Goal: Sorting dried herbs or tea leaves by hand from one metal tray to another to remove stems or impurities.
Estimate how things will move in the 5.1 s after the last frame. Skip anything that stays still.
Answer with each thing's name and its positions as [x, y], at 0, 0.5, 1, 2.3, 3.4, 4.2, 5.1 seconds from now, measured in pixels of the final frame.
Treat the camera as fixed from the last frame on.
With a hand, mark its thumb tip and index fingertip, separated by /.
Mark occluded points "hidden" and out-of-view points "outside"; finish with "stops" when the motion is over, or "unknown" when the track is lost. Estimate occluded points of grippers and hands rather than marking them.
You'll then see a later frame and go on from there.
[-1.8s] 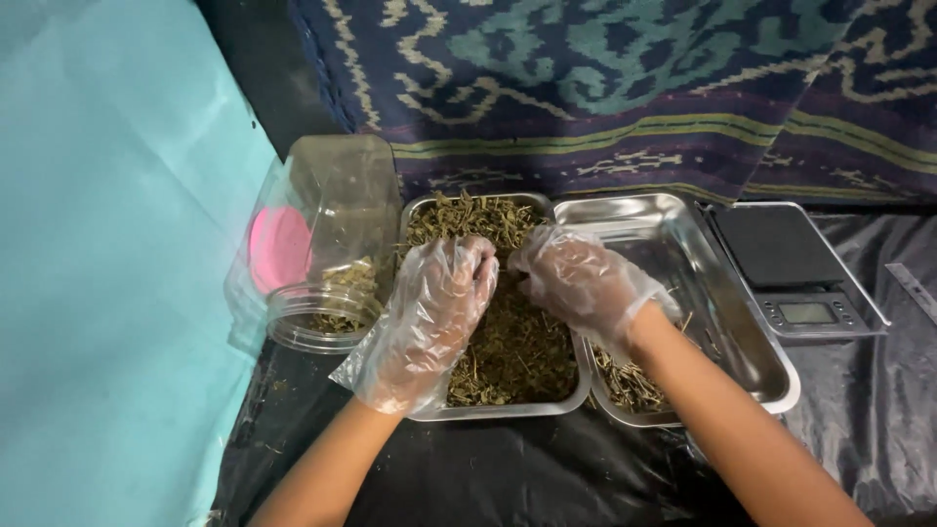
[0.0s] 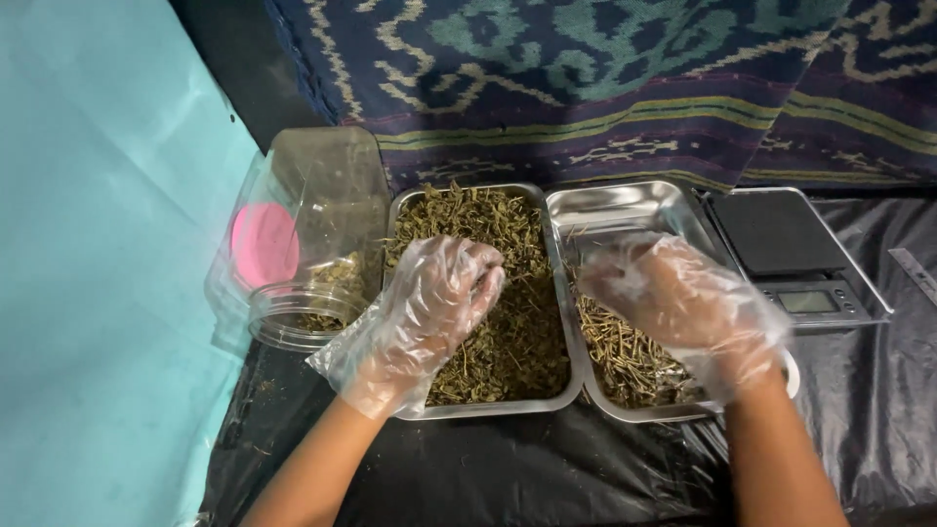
left hand: [421, 247]/[462, 239] [497, 290]/[495, 277] [507, 281]/[499, 266] [451, 268]/[471, 251] [533, 300]/[530, 289] [469, 261]/[473, 256] [477, 262]/[472, 250]
right hand: [679, 269]/[609, 263] [576, 248]/[522, 245] [581, 260]/[526, 259] [667, 233]/[617, 251] [571, 295]/[525, 283] [656, 231]/[608, 234] [598, 199]/[529, 199]

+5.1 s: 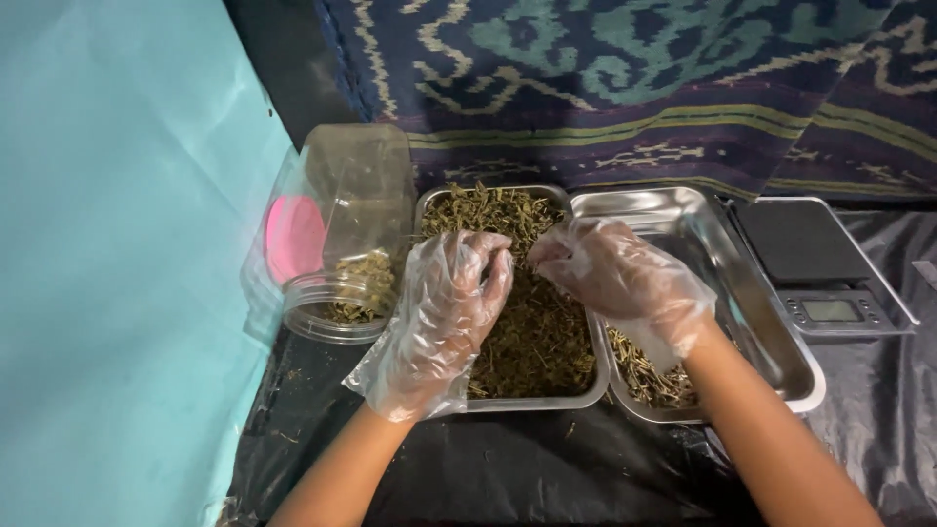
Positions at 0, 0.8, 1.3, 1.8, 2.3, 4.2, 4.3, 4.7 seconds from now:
dried herb sprig: hidden hidden hidden [529, 259] [549, 277] hidden hidden hidden
left hand: [511, 256]/[507, 244] [506, 259]/[515, 259] [501, 263]/[507, 260] [526, 270]/[531, 255] [531, 271]/[526, 270] [507, 280]/[515, 261] [522, 276]/[528, 266] [540, 294]/[534, 298]
right hand: [630, 198]/[560, 197] [584, 283]/[589, 286] [529, 261]/[521, 245] [605, 265]/[596, 254] [619, 263]/[612, 258] [617, 269]/[607, 249] [612, 261]/[596, 260] [598, 276]/[598, 255]

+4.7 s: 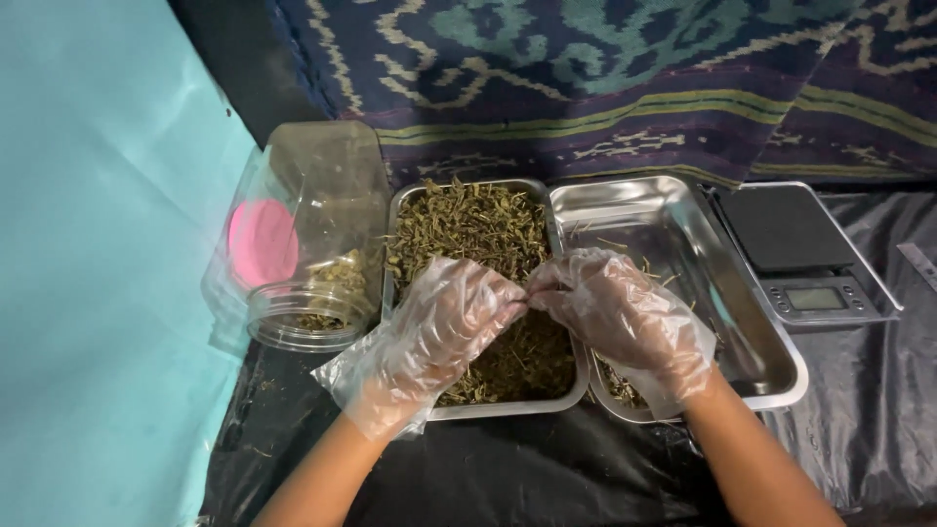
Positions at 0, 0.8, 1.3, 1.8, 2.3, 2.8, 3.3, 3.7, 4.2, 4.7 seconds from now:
left hand: [514, 295]/[509, 299] [473, 253]/[472, 248] [476, 256]/[480, 238] [499, 279]/[496, 282] [471, 270]/[488, 247] [481, 266]/[482, 249] [486, 280]/[484, 251] [472, 270]/[488, 241] [481, 268]/[491, 261] [490, 273]/[500, 262]
right hand: [575, 273]/[574, 251] [552, 201]/[504, 183] [557, 202]/[492, 211] [575, 253]/[566, 245] [546, 266]/[538, 256] [522, 315]/[540, 271] [535, 281]/[532, 270] [611, 281]/[542, 293] [604, 301]/[568, 289] [572, 307]/[569, 314]

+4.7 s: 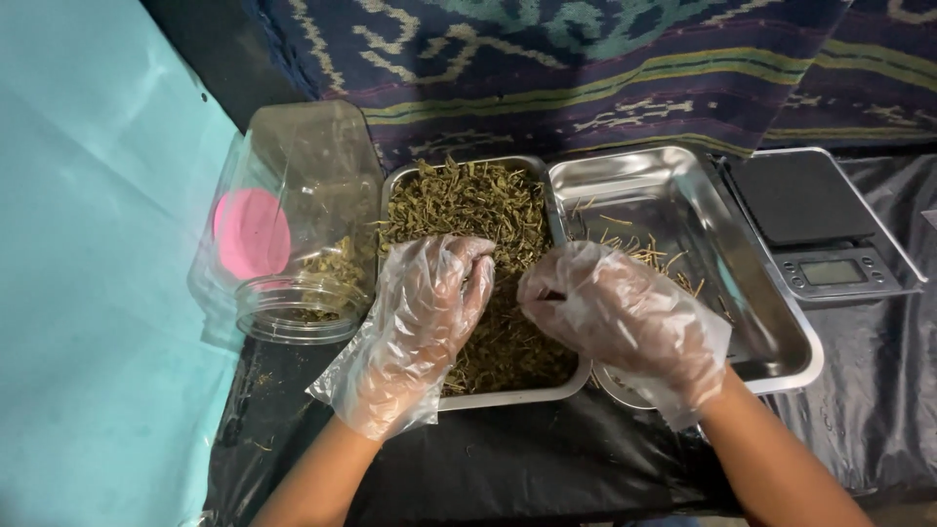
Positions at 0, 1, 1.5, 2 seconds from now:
left hand: [480, 258]/[490, 247] [525, 296]/[518, 275] [497, 304]/[499, 295] [476, 257]/[481, 246]
right hand: [569, 290]/[566, 298] [608, 254]/[568, 246] [590, 288]/[585, 268] [701, 218]/[676, 183]

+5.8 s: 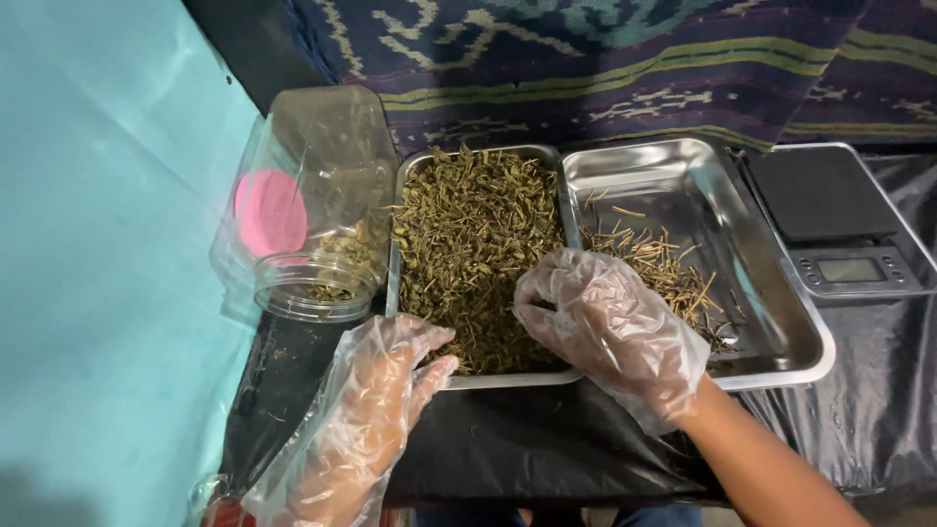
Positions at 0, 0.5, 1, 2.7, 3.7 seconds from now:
left hand: [449, 362]/[446, 331] [452, 348]/[454, 333] [490, 334]/[491, 320] [383, 235]/[447, 232] [464, 259]/[466, 223]
right hand: [566, 270]/[579, 269] [522, 312]/[519, 298] [560, 287]/[505, 309] [578, 281]/[523, 287] [513, 235]/[508, 238]

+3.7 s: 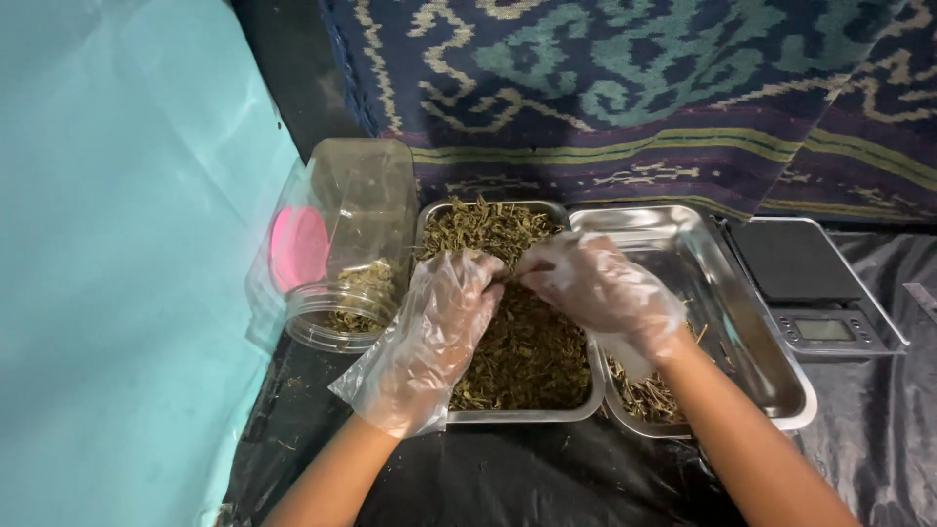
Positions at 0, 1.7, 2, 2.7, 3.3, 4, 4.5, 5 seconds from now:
dried herb sprig: [507, 278] [522, 286] [548, 305] hidden hidden hidden hidden hidden
left hand: [477, 295]/[483, 262] [483, 301]/[506, 284] [529, 308]/[528, 296] [500, 271]/[512, 261] [519, 286]/[515, 281] [522, 289]/[517, 288] [506, 278]/[511, 275] [534, 310]/[535, 293]
right hand: [522, 275]/[516, 278] [690, 251]/[669, 249] [687, 234]/[562, 280] [575, 302]/[557, 283] [581, 281]/[557, 267] [635, 293]/[620, 268] [600, 305]/[584, 286] [634, 274]/[629, 270]

